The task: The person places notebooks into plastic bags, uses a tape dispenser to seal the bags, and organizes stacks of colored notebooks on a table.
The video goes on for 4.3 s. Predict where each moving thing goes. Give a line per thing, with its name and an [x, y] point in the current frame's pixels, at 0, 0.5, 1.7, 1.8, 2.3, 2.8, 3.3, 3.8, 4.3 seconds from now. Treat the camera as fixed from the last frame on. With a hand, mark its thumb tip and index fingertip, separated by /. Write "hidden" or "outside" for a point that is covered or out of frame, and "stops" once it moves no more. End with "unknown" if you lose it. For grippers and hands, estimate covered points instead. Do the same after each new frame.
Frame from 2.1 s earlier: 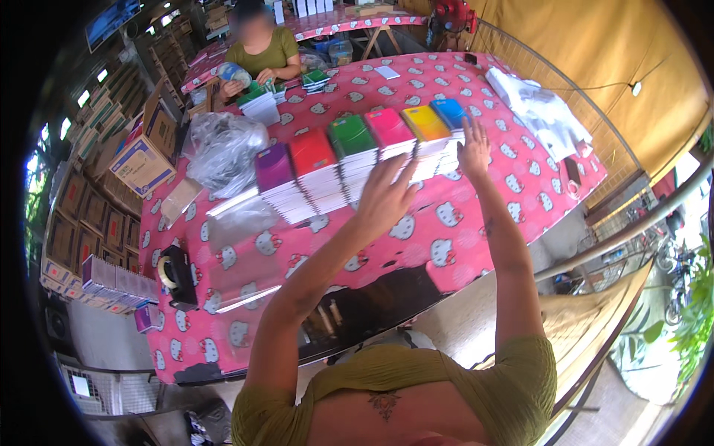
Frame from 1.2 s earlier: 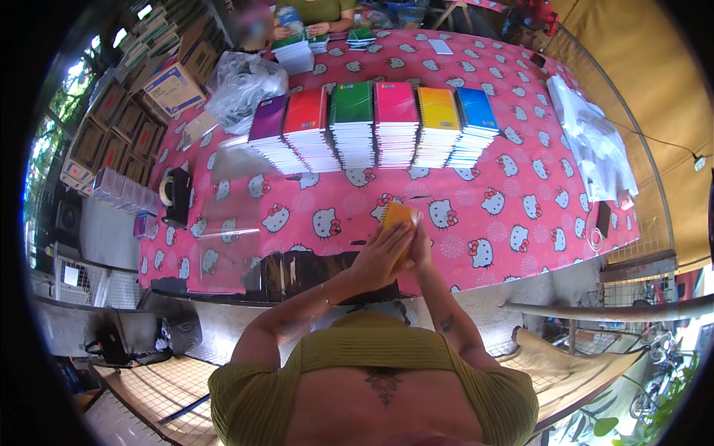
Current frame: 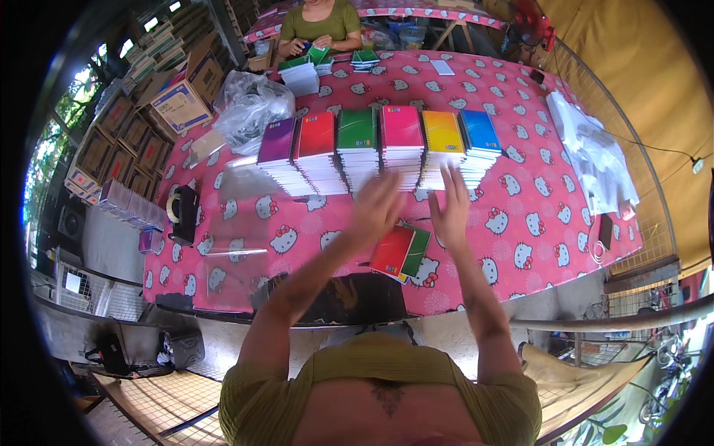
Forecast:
bundle of colored spiral notebooks: [399, 252] [405, 257] [394, 258] [394, 258] [401, 259] [377, 247] [348, 252] [337, 269] [334, 273]
left hand: [406, 204]/[405, 180] [411, 214]/[402, 210] [290, 162]/[290, 141] [271, 165]/[273, 144] [404, 230]/[391, 230] [364, 255]/[361, 225] [346, 269]/[339, 234] [328, 284]/[319, 261] [328, 290]/[326, 250]
right hand: [439, 194]/[450, 175] [432, 240]/[422, 227] [367, 171]/[366, 143] [362, 161]/[360, 138] [428, 239]/[428, 223] [373, 253]/[393, 232] [334, 268]/[364, 233] [345, 274]/[352, 251] [330, 287]/[345, 255]

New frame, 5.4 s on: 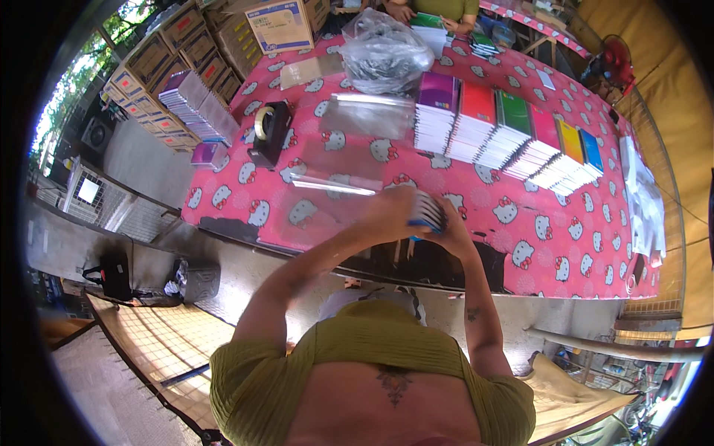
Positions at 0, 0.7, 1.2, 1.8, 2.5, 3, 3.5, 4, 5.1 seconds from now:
bundle of colored spiral notebooks: [425, 213] [264, 200] [343, 203] [366, 206] [368, 204] stops
clear plastic wrapping sheet: [329, 195] [336, 190] [342, 205] [345, 210] [342, 205] [346, 199] [365, 195] [360, 203] [358, 198]
left hand: [421, 226]/[411, 193] [251, 194]/[255, 189] [337, 189]/[336, 189] [365, 193]/[347, 193] [329, 228]/[331, 219] [339, 181]/[338, 180] [385, 171]/[387, 169] [363, 206]/[367, 200] [259, 151]/[259, 145]
right hand: [423, 225]/[434, 194] [371, 181]/[370, 177] [370, 262]/[375, 255] [399, 225]/[400, 226] [383, 244]/[387, 234] [349, 234]/[360, 210] [350, 233]/[358, 207] [344, 228]/[350, 209] [374, 225]/[375, 207]

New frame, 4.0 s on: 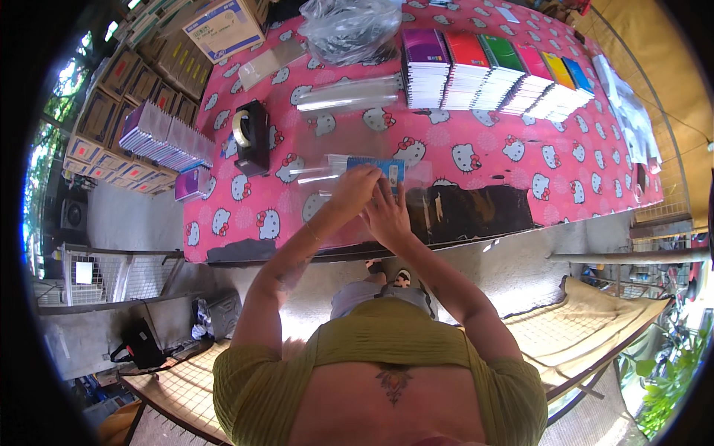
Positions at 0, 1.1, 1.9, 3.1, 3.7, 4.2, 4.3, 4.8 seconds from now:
clear plastic wrapping sheet: [373, 181] [369, 177] [373, 177] [371, 167] [359, 170] [360, 169] [356, 176] [370, 172]
left hand: [377, 182]/[378, 176] [245, 163]/[242, 157] [276, 176]/[274, 176] [335, 181]/[331, 168] [242, 177]/[242, 177] [348, 165]/[353, 153] [348, 164]/[352, 155] [377, 159]/[383, 143]
right hand: [363, 212]/[363, 190] [393, 199]/[389, 180] [389, 202]/[387, 186] [400, 145]/[393, 145] [359, 181]/[350, 159] [357, 186]/[354, 159] [364, 177]/[364, 149] [389, 198]/[381, 174]

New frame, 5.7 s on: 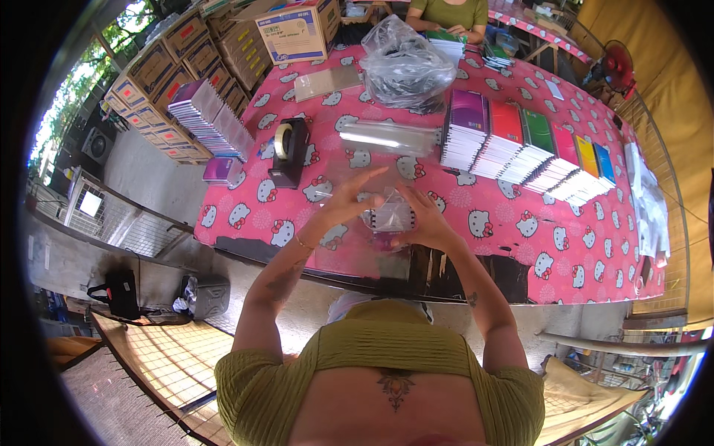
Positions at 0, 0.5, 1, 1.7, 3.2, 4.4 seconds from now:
left hand: [384, 206]/[384, 168] [382, 223]/[386, 180] [386, 210]/[388, 194] [281, 166]/[277, 165] [396, 182]/[389, 170] [159, 408]/[85, 331]
right hand: [396, 244]/[401, 181] [391, 222]/[400, 200] [398, 210]/[400, 195] [402, 202]/[411, 184] [422, 214]/[424, 210] [422, 204]/[433, 177]

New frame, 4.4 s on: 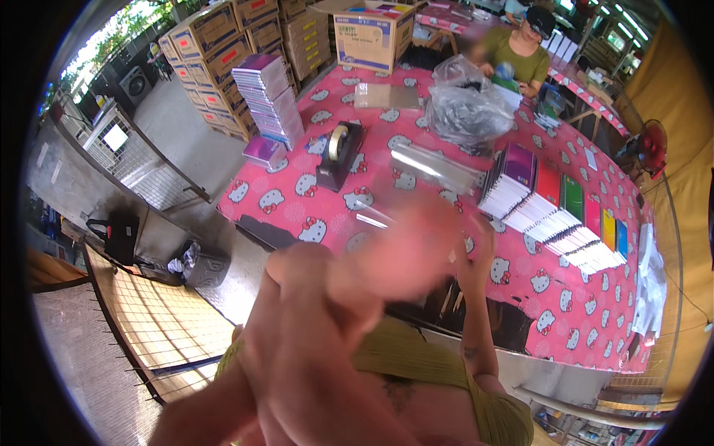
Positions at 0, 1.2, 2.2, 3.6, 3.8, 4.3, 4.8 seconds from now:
clear plastic wrapping sheet: hidden [418, 238] [432, 251] stops
left hand: [199, 426]/[110, 328] [389, 216]/[399, 210] [440, 243]/[446, 239] [428, 239]/[423, 223] [331, 178]/[322, 165] [312, 177]/[312, 176] [436, 239]/[434, 229]
right hand: [458, 240]/[475, 217] [415, 247]/[422, 235] [427, 275]/[431, 254] [437, 249]/[447, 234] [433, 247]/[443, 233] [442, 248]/[451, 235] [440, 250]/[452, 236]

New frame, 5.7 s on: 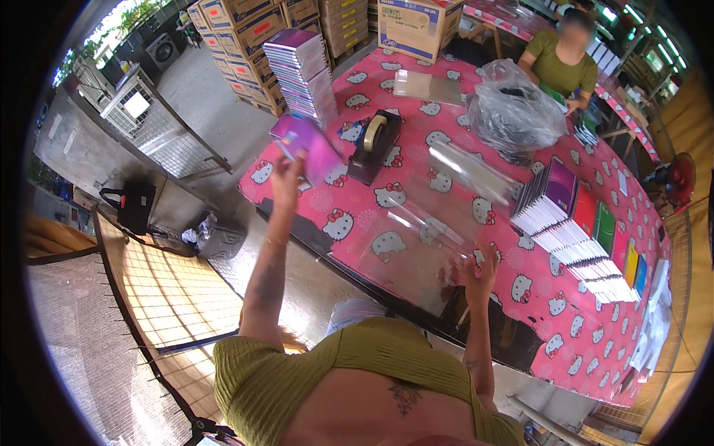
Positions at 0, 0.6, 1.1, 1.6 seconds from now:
bundle of colored spiral notebooks: [306, 147] [297, 124] [306, 119] [419, 163]
clear plastic wrapping sheet: [306, 147] [297, 124] [306, 119] [419, 163]
left hand: [305, 156]/[299, 156] [283, 118]/[288, 123] [330, 119]/[307, 116] [616, 305]/[633, 289]
right hand: [467, 260]/[480, 244] [476, 277]/[486, 269] [505, 284]/[520, 275] [618, 296]/[637, 281]

